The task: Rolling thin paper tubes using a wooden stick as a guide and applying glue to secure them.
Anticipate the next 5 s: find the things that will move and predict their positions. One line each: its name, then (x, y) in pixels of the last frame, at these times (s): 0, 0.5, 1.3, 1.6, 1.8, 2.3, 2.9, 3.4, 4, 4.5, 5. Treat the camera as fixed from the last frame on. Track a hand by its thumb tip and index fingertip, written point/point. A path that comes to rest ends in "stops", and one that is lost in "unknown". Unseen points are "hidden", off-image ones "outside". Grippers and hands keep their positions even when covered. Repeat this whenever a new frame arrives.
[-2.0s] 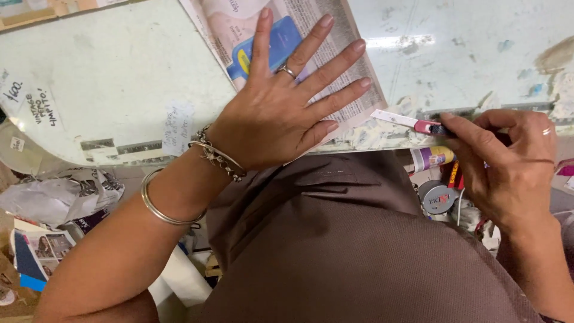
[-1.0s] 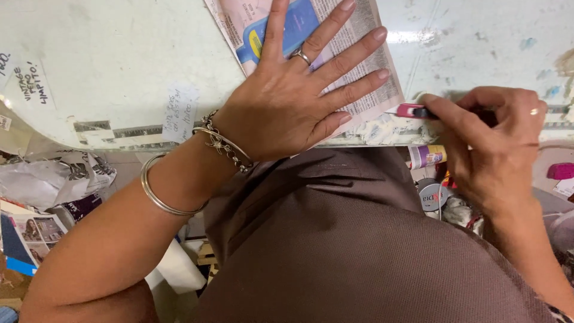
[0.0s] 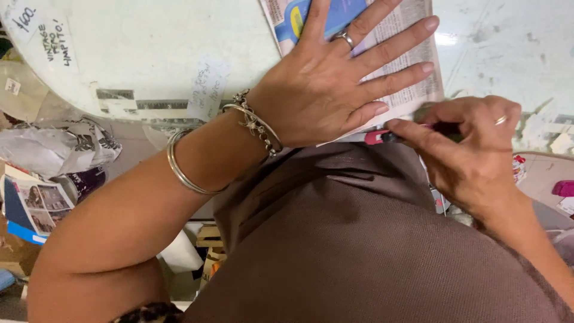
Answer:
red utility knife: (395, 135) (512, 69) outside stops
pink flyer sheet with skincare ads: (359, 38) (329, 27) (306, 30) (307, 37) (316, 23) (330, 49) (374, 45) (375, 28) (377, 22) stops
flyer sheet with green and yellow print: hidden hidden hidden (360, 135) (375, 111) outside outside stops
left hand: (391, 112)/(438, 65) (380, 157)/(408, 54) (342, 143)/(371, 109) (331, 138)/(369, 112) (307, 131)/(334, 103) outside (325, 156)/(334, 129) (298, 89)/(284, 82) (273, 71)/(300, 46) (282, 69)/(309, 50) (317, 63)/(314, 48)
right hand: (399, 129)/(396, 119) (524, 83)/(526, 59) (389, 102)/(412, 79) (377, 126)/(398, 127) (392, 110)/(414, 97) outside (365, 183)/(367, 87) (410, 96)/(414, 96) (405, 69)/(430, 72) (406, 70)/(443, 64) (393, 82)/(400, 71)

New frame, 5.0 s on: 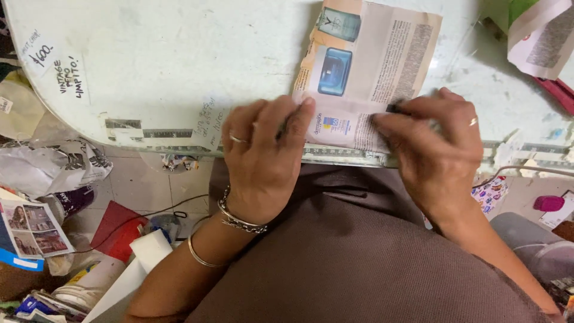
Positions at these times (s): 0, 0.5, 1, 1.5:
left hand: (311, 107)/(308, 98) (333, 137)/(348, 106) (272, 127)/(294, 96) (358, 146)/(352, 110)
right hand: (377, 124)/(383, 115) (352, 172)/(343, 138) (380, 179)/(373, 148) (363, 184)/(362, 155)

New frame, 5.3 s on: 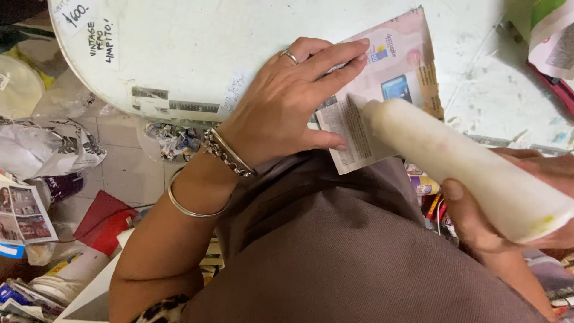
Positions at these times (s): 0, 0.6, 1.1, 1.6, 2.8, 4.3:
white plastic glue bottle: (466, 169) (524, 141) (495, 153) (432, 174) (440, 175) (499, 34)
right hand: (440, 186)/(453, 127) (524, 161)/(537, 120) (498, 170)/(564, 163) (482, 156)/(432, 181) (492, 178)/(568, 155) (384, 181)/(391, 169)

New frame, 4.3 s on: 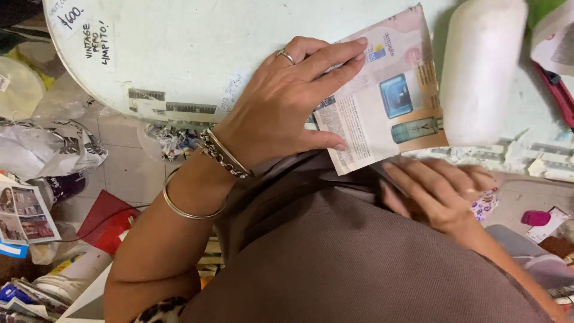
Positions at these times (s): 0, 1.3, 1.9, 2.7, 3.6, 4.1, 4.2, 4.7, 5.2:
pink flyer sheet with skincare ads: (377, 92) (377, 78) (376, 73) (374, 72) (372, 70) (368, 72) stops
left hand: (341, 152)/(362, 58) (336, 135)/(361, 58) (316, 126)/(357, 64) (326, 133)/(349, 96) (351, 127)/(361, 90) (350, 151)/(339, 94) (349, 151)/(336, 99) (347, 149)/(328, 103) (335, 142)/(322, 121)
right hand: (386, 177)/(393, 165) (409, 118)/(410, 105) (389, 88)/(415, 75) (383, 78)/(410, 68) (386, 77)/(409, 72) (380, 78)/(401, 71) (380, 78)/(402, 70) (375, 76)/(390, 67) (372, 77)/(387, 72)

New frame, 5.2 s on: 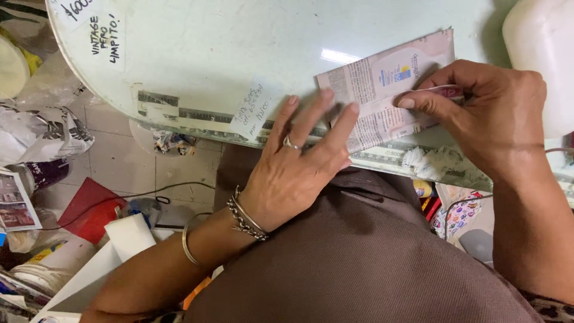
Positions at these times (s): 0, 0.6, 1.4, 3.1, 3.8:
pink flyer sheet with skincare ads: (390, 92) (391, 91) (395, 89) (394, 93) (368, 101)
left hand: (351, 159)/(342, 139) (375, 164)/(370, 126) (373, 136)/(367, 135) (337, 161)/(362, 150) (390, 179)/(392, 168)
right hand: (397, 98)/(412, 94) (402, 101)/(440, 85) (443, 93)/(475, 85) (364, 179)/(367, 128) (386, 198)/(414, 142)

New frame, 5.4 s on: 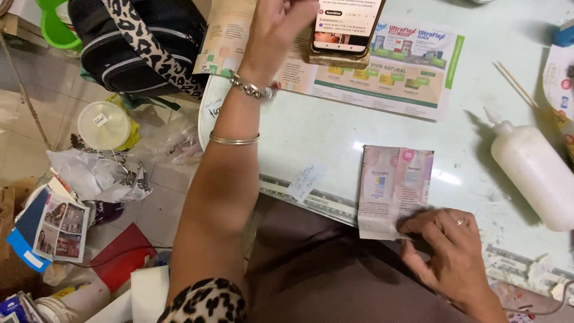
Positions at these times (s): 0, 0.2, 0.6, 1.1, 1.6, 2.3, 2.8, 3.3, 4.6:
left hand: (322, 13)/(320, 2) (325, 28)/(320, 7) (326, 10)/(329, 26) (339, 27)/(341, 4) (339, 24)/(343, 2) outside/(334, 26) (338, 28)/(343, 4) (342, 30)/(342, 8) (338, 27)/(342, 4)

